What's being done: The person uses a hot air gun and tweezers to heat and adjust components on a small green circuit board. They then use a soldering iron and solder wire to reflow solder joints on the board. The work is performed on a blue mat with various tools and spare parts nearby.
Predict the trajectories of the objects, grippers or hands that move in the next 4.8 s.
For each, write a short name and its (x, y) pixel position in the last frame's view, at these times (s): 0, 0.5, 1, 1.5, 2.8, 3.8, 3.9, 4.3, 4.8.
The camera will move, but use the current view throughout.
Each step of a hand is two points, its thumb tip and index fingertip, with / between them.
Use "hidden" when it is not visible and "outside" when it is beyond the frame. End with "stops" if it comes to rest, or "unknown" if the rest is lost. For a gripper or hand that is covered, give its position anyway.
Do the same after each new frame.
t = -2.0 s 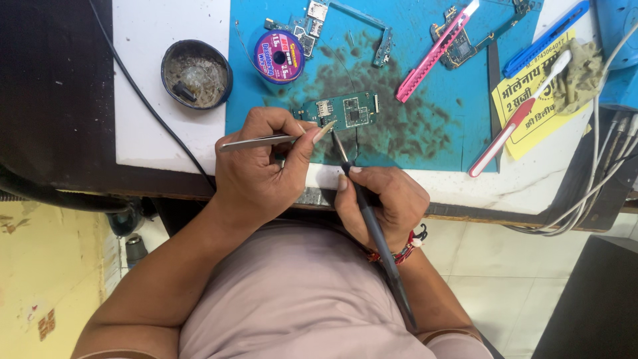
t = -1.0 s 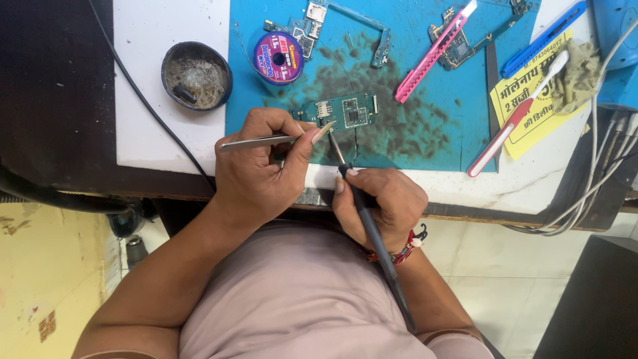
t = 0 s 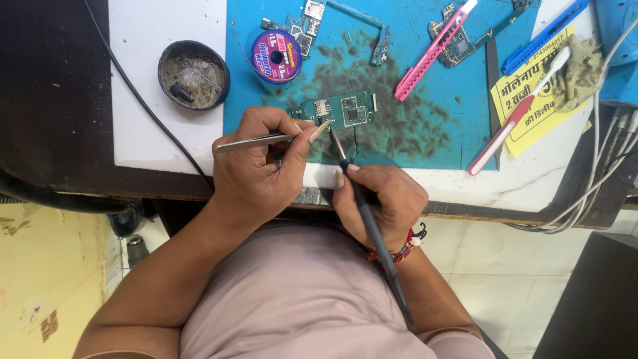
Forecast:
metal tweezers: (267, 140) (266, 140) (260, 158) (362, 10) (354, 27) stops
black soldering iron: (370, 224) (367, 225) (391, 221) (394, 215) (397, 224) (371, 230) (370, 228) (370, 228) (377, 224)
purple desoldering wick spool: (276, 57) (276, 57) (276, 57) hidden (304, 144) (313, 134) (313, 134) (312, 137) (303, 149)
left hand: (313, 130)/(289, 127) (312, 130)/(288, 127) (320, 133)/(293, 123) (363, 71)/(361, 49) (304, 156)/(292, 137) (316, 149)/(299, 138) (316, 150)/(300, 139) (315, 151)/(298, 140) (304, 158)/(284, 135)
right hand: (340, 176)/(354, 171) (339, 175)/(351, 170) (366, 176)/(378, 172) (374, 173)/(385, 169) (371, 179)/(384, 176) (343, 180)/(356, 176) (342, 179)/(355, 176) (342, 179)/(353, 176) (345, 174)/(358, 172)

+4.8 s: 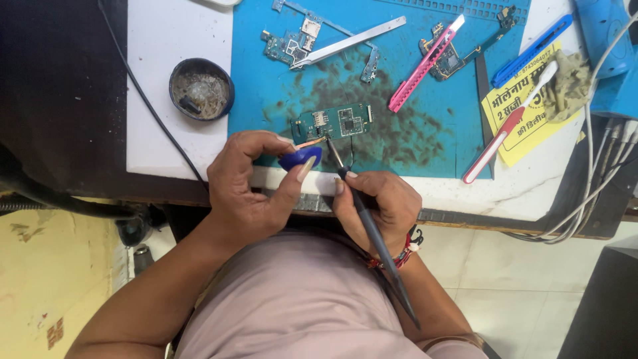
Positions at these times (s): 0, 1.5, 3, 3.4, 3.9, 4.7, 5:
left hand: (301, 166)/(282, 144) (304, 174)/(287, 158) (300, 171)/(280, 158) (301, 170)/(280, 156) (300, 171)/(280, 158) (299, 172)/(279, 156) (299, 168)/(275, 154)

